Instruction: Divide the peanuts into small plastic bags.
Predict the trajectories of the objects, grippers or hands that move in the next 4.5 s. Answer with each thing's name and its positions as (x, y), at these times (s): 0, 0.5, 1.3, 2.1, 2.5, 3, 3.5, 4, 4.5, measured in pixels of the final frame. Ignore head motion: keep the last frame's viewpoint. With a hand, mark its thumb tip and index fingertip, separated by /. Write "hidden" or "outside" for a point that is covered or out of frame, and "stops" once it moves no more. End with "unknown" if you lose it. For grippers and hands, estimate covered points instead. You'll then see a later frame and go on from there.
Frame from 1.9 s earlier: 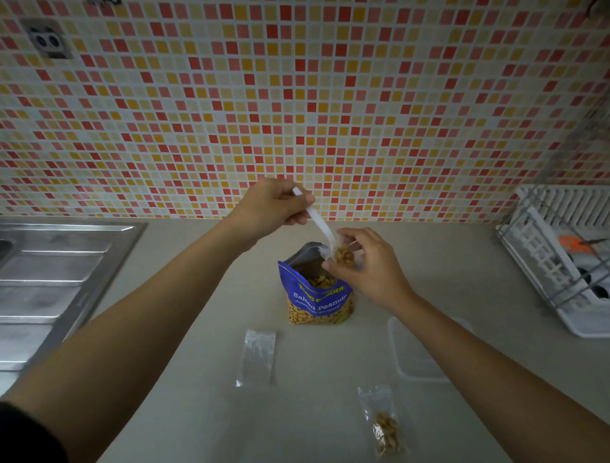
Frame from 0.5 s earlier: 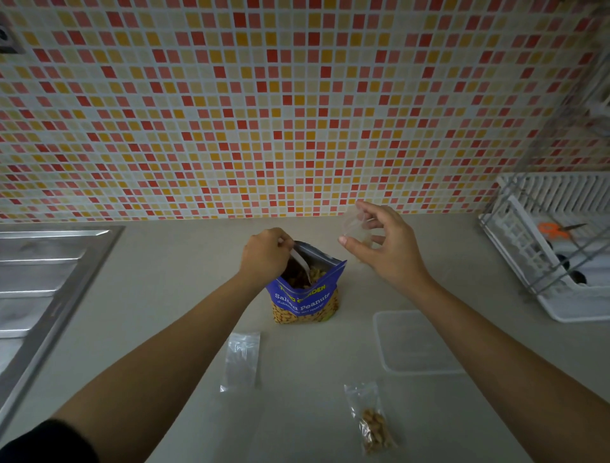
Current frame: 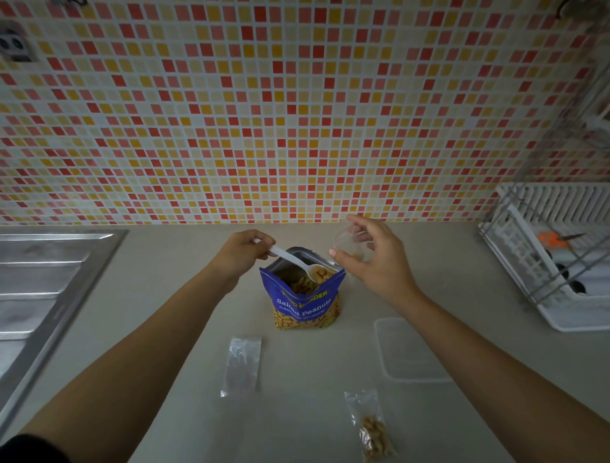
white plastic spoon: (295, 261) (270, 253) (280, 221) (275, 229) (286, 269) (285, 266) stops
small clear zip bag: (350, 244) (337, 253) (321, 255) (331, 251) (340, 242) (331, 236) (329, 407) (334, 427) (332, 430)
left hand: (266, 239)/(274, 243) (236, 236)/(245, 239) (254, 190)/(259, 194) (263, 194)/(261, 208) (287, 244)/(279, 231) (317, 253)/(315, 250) (311, 415)/(316, 418) (318, 439)/(319, 442) (234, 366)/(216, 367)
right hand: (331, 250)/(346, 214) (322, 263)/(336, 229) (304, 259)/(320, 229) (318, 238)/(340, 219) (331, 223)/(353, 215) (326, 216)/(340, 210) (342, 378)/(344, 373) (345, 398)/(344, 396) (296, 386)/(298, 355)

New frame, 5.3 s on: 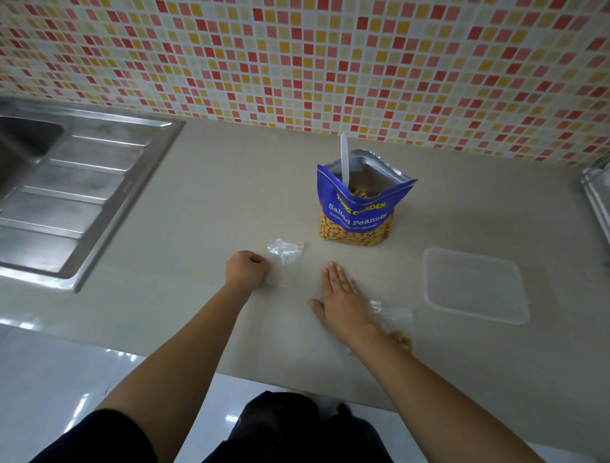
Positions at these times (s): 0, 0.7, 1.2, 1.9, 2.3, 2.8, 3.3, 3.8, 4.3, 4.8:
white plastic spoon: (345, 165) (345, 165) (345, 165) (345, 165) (345, 165) (345, 165) (345, 165) (359, 171) (371, 176) (356, 159)
small clear zip bag: (283, 261) (284, 261) (329, 208) (394, 167) (392, 167) (406, 172) (435, 167) (434, 165) (440, 167) (426, 174)
left hand: (264, 265)/(269, 267) (271, 252)/(271, 258) (300, 178)/(300, 166) (386, 167)/(391, 163) (374, 158)/(375, 145) (385, 156)/(371, 132) (356, 154)/(345, 130) (363, 170)/(358, 176) (365, 159)/(366, 162) (337, 144)/(341, 149)
right hand: (313, 295)/(327, 264) (301, 250)/(299, 239) (344, 200)/(343, 204) (398, 157)/(410, 159) (401, 167)/(403, 137) (383, 179)/(413, 135) (405, 179)/(428, 140) (404, 180)/(431, 134) (407, 179)/(439, 134) (396, 187)/(426, 142)

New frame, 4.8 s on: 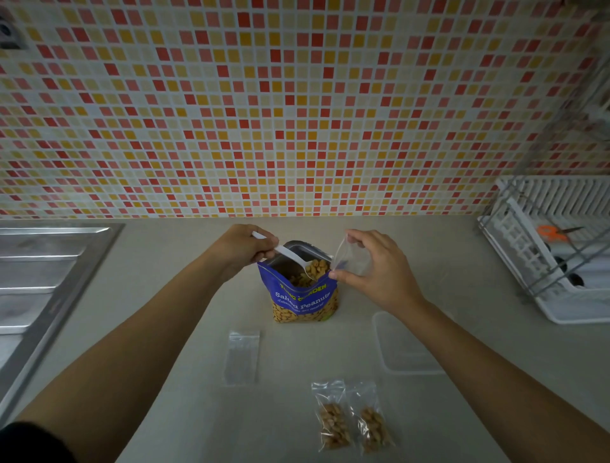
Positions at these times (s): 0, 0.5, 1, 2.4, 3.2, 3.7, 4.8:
white plastic spoon: (290, 254) (258, 255) (256, 234) (268, 229) (280, 213) (290, 193) (292, 170)
small clear zip bag: (351, 259) (334, 265) (325, 263) (320, 257) (321, 251) (324, 247) (341, 241)
left hand: (272, 240)/(277, 244) (242, 242)/(247, 244) (244, 220)/(248, 219) (266, 202)/(268, 208) (291, 181)/(288, 193) (298, 157)/(297, 167) (273, 131)/(277, 139)
right hand: (329, 274)/(345, 230) (313, 281)/(329, 240) (307, 274)/(319, 239) (299, 269)/(315, 238) (298, 260)/(315, 237) (304, 254)/(322, 227) (319, 244)/(339, 217)

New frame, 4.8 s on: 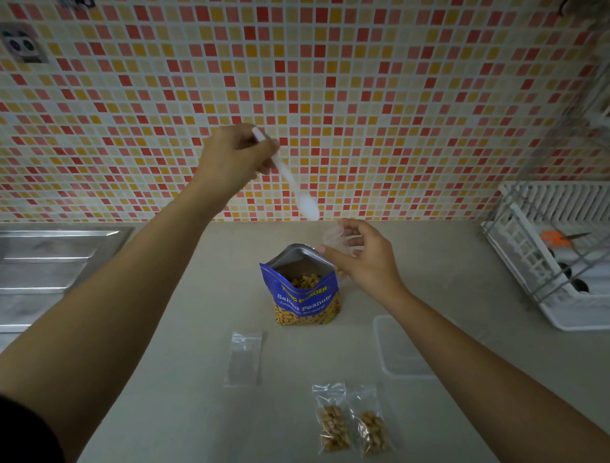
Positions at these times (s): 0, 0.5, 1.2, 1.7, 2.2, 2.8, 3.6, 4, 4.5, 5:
white plastic spoon: (286, 174) (295, 216) (306, 262) (294, 258) (269, 258) (274, 229) (270, 226) (282, 264) (279, 255) (279, 255)
small clear zip bag: (341, 244) (353, 250) (356, 247) (350, 254) (342, 260) (329, 263) (333, 256) (335, 248) (318, 247) (295, 396)
left hand: (275, 138)/(279, 145) (307, 252)/(301, 258) (297, 244)/(300, 246) (270, 241)/(274, 245) (241, 247)/(246, 248) (247, 211)/(251, 211) (257, 192)/(258, 200) (282, 243)/(273, 235) (301, 273)/(302, 270) (276, 419)/(280, 423)
right hand: (320, 247)/(339, 221) (336, 251)/(348, 225) (339, 245)/(352, 221) (333, 254)/(348, 227) (324, 266)/(339, 239) (309, 270)/(326, 242) (313, 251)/(335, 229) (320, 238)/(342, 222) (303, 240)/(322, 227) (309, 374)/(314, 372)

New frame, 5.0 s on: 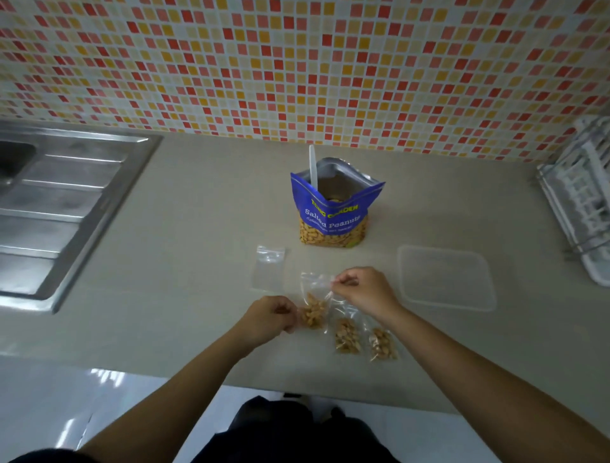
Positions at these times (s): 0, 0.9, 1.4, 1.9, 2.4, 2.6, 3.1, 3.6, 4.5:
small clear zip bag: (315, 302) (312, 320) stops
small clear zip bag: (269, 268) (269, 268) (267, 264) (264, 260) (287, 200) (312, 183) (369, 142) (369, 147) (364, 152)
left hand: (295, 319)/(298, 322) (261, 271)/(251, 273) (255, 266)/(250, 272) (249, 245)/(247, 243) (287, 187)/(296, 193) (310, 170)/(318, 171) (374, 153)/(361, 145) (356, 143)/(361, 150) (348, 138)/(352, 138)
right hand: (329, 286)/(333, 285) (310, 278)/(314, 261) (288, 282)/(298, 255) (290, 263)/(288, 248) (316, 183)/(311, 171) (341, 179)/(342, 166) (375, 133)/(379, 133) (365, 131)/(366, 131) (338, 174)/(361, 121)

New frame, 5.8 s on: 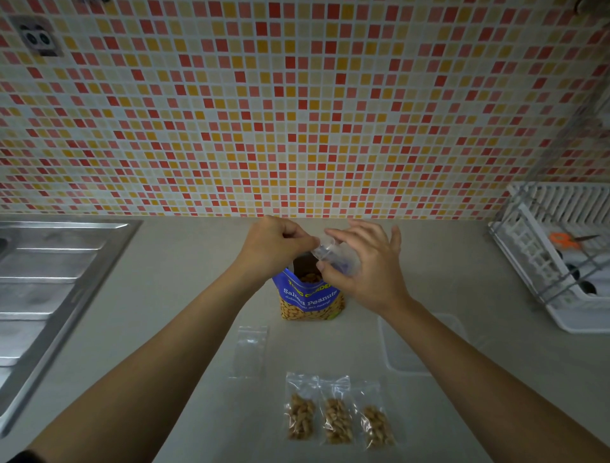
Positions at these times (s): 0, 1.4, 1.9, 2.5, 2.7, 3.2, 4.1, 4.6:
white plastic spoon: hidden (308, 263) (304, 253) (272, 252) (267, 242) (280, 230) (313, 226) (295, 242)
small clear zip bag: (337, 255) (364, 261) (361, 264) (341, 270) (333, 267) (328, 264) (326, 262) (354, 253)
left hand: (318, 235)/(314, 244) (299, 244)/(305, 247) (283, 234)/(289, 239) (243, 236)/(250, 238) (237, 225)/(245, 227) (256, 205)/(264, 211) (302, 192)/(305, 199) (282, 210)/(287, 215)
right hand: (320, 261)/(326, 232) (347, 264)/(355, 238) (343, 268)/(352, 240) (325, 276)/(333, 250) (319, 274)/(329, 250) (312, 271)/(322, 244) (310, 267)/(327, 237) (337, 251)/(356, 224)

